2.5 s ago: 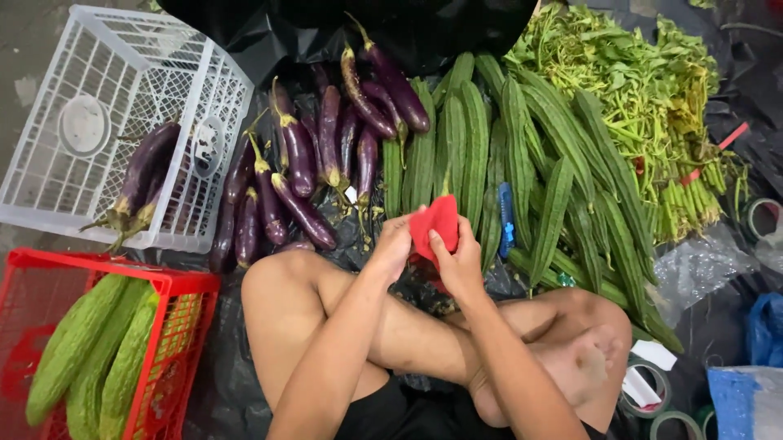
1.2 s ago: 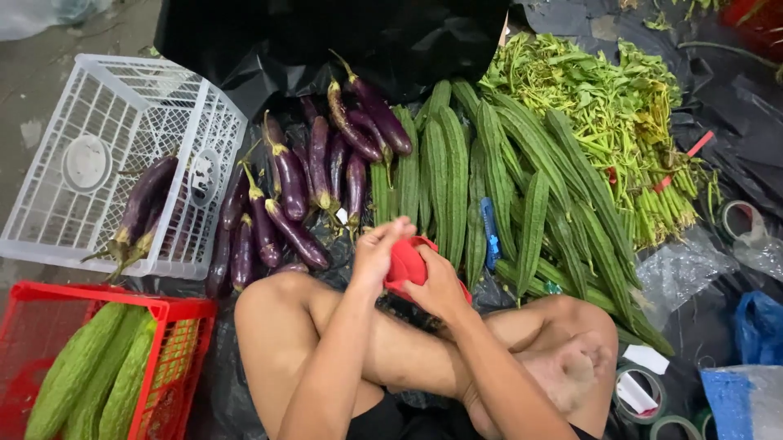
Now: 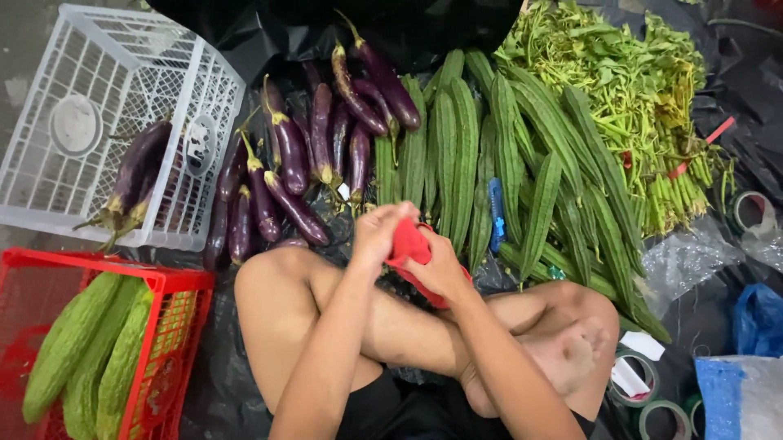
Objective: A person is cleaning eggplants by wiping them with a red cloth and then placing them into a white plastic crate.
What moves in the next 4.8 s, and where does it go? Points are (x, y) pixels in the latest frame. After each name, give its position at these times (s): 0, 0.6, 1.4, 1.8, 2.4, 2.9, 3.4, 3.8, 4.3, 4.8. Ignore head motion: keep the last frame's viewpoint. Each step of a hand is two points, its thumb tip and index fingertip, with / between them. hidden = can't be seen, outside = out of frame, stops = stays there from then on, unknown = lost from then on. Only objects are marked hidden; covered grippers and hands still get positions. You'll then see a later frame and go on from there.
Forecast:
red cloth: (410, 246) (399, 248) (399, 245) (418, 248) (459, 232) (415, 237) (389, 245) (453, 234) (396, 229) (384, 243)
purple eggplant with brown scarring: hidden (376, 226) (372, 222) (390, 211) (387, 228) (391, 211) (395, 194) (395, 225) (391, 197) (399, 201)
left hand: (403, 206)/(406, 204) (360, 195)/(366, 189) (347, 191)/(358, 187) (367, 188)/(377, 184) (371, 189)/(376, 197) (386, 194)/(404, 203) (393, 199)/(411, 195) (388, 199)/(396, 196) (382, 198)/(388, 200) (384, 205)/(399, 204)
right hand: (396, 262)/(412, 250) (392, 274)/(404, 251) (390, 272)/(401, 245) (422, 231)/(413, 244) (448, 220)/(435, 222) (426, 232)/(421, 200) (400, 263)/(390, 236) (495, 223)/(487, 210) (398, 266)/(383, 248) (392, 268)/(382, 250)

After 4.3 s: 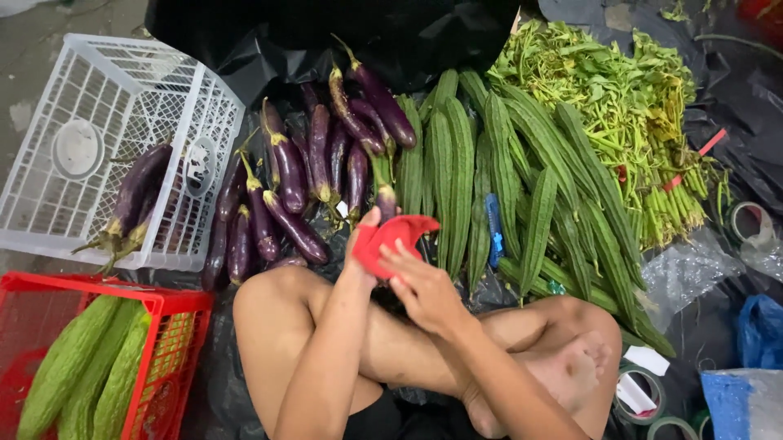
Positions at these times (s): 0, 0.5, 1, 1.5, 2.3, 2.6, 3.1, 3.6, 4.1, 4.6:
red cloth: (391, 241) (380, 255) (423, 260) (412, 266) (395, 262) (453, 243) (452, 261) (431, 269) (425, 267) (413, 281)
purple eggplant with brown scarring: (387, 210) (395, 215) (400, 250) (400, 231) (399, 237) (410, 257) (418, 266) (400, 234) (386, 203) (355, 201)
left hand: (378, 212)/(384, 214) (380, 218)/(395, 217) (400, 224)/(399, 217) (389, 216)/(393, 200) (392, 222)/(393, 217) (418, 235)/(418, 222) (412, 254)/(436, 232) (416, 251)/(412, 229) (379, 208)/(397, 216) (341, 204)/(361, 208)
right hand: (395, 277)/(379, 259) (389, 279)/(379, 262) (430, 243)/(416, 236) (427, 256)/(407, 240) (404, 276)/(391, 257) (459, 219)/(460, 218) (466, 217)/(460, 216) (439, 231)/(434, 233) (428, 236)/(424, 235) (399, 259)/(405, 273)

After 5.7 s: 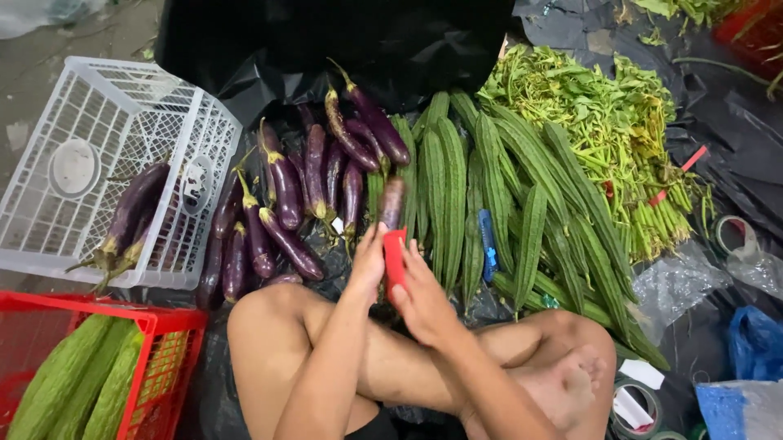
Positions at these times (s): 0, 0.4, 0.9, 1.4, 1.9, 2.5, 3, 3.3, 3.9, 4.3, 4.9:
red cloth: (394, 259) (424, 292) (422, 262) (403, 252) (446, 281) (439, 244) (442, 275) (444, 283) (444, 270) (427, 255) (425, 259)
purple eggplant with brown scarring: (391, 213) (403, 215) (419, 219) (408, 215) (434, 254) (422, 245) (422, 242) (425, 253) (416, 250) (409, 251) (418, 272)
left hand: (383, 225)/(385, 226) (418, 255)/(421, 239) (416, 253)/(406, 224) (388, 236)/(398, 219) (441, 276)/(431, 238) (413, 239)/(418, 230) (422, 250)/(421, 238) (417, 248)/(426, 236) (435, 256)/(412, 238) (420, 249)/(408, 235) (418, 251)/(405, 233)
right hand: (394, 285)/(392, 259) (425, 244)/(437, 207) (422, 257)/(417, 243) (401, 271)/(390, 260) (461, 231)/(461, 218) (433, 246)/(435, 235) (458, 235)/(458, 232) (463, 238)/(467, 235) (457, 240)/(461, 235) (425, 248)/(424, 245) (431, 248)/(421, 236)

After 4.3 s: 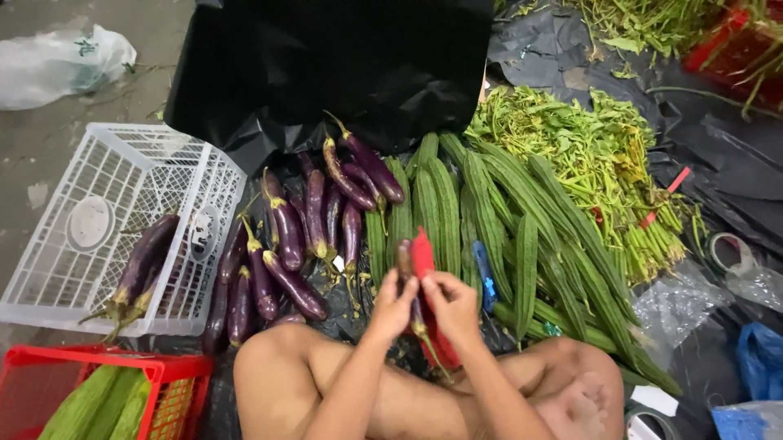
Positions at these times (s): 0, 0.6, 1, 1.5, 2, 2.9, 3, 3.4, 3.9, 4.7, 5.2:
red cloth: (427, 287) (426, 292) (440, 343) (440, 325) (385, 347) (293, 312) (301, 332) (316, 322) (342, 319) (350, 328) (178, 314)
purple eggplant with brown scarring: (410, 285) (420, 304) (412, 280) (405, 298) (384, 299) (300, 341) (259, 342) (83, 241) (117, 247) (99, 235) (108, 252)
left hand: (421, 282)/(409, 269) (419, 284)/(406, 267) (401, 276)/(390, 264) (391, 299)/(394, 286) (368, 305)/(355, 281) (255, 354)/(260, 323) (202, 358)/(218, 322) (59, 278)/(31, 256) (95, 265)/(80, 252) (88, 254)/(67, 244) (107, 285)/(95, 276)
right hand: (425, 281)/(424, 278) (431, 280)/(420, 269) (439, 324)/(433, 323) (446, 305)/(445, 293) (394, 355)/(385, 326) (294, 308)/(285, 288) (293, 313)/(286, 290) (316, 330)/(317, 308) (347, 330)/(347, 310) (358, 334)/(355, 320) (184, 304)/(181, 285)

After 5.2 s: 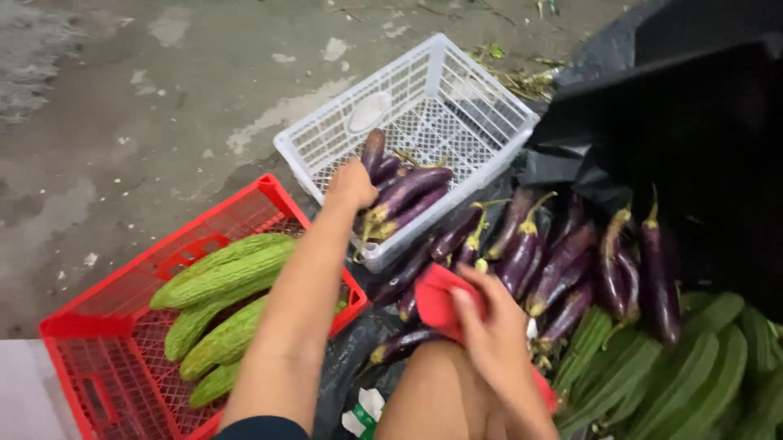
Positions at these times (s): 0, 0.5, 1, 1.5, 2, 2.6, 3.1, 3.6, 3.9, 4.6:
red cloth: (445, 301) (478, 317) (423, 298) (583, 410) outside outside outside outside outside outside
purple eggplant with brown scarring: (371, 156) (383, 164) stops
long purple eggplant: (559, 266) (559, 266) (559, 266) (559, 266) (559, 266) (575, 266) (592, 321) (585, 369) (621, 406) (629, 432)
left hand: (366, 192)/(361, 175) (368, 190)/(370, 171) (448, 186)/(438, 155) (606, 392)/(598, 375) (582, 370)/(565, 348) (568, 323)/(549, 304) (618, 373)/(604, 363) outside/(635, 390) outside outside
right hand: (461, 300)/(464, 276) (389, 266)/(387, 231) (441, 315)/(442, 275) (614, 439)/(619, 420) outside outside outside outside outside outside

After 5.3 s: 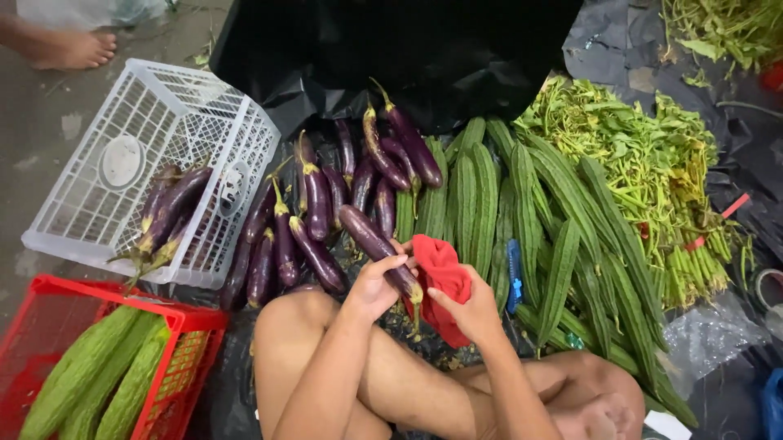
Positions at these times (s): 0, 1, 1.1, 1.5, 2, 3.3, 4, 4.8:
red cloth: (443, 281) (469, 270) (465, 258) (473, 254) (484, 256) (467, 265) (447, 278) (452, 276)
long purple eggplant: (378, 251) (419, 246) (432, 246) (441, 260) (454, 280) (451, 267) (438, 268) (443, 263)
left hand: (406, 262)/(397, 255) (435, 264)/(421, 239) (447, 267)/(437, 255) (459, 272)/(441, 248) (467, 289)/(459, 266) (440, 272)/(438, 258) (430, 268)/(433, 255) (442, 269)/(438, 252)
right hand: (436, 296)/(447, 270) (474, 294)/(463, 286) (443, 288)/(447, 264) (445, 271)/(454, 262) (474, 251)/(480, 250) (448, 279)/(446, 265) (435, 286)/(433, 269) (442, 283)/(443, 276)

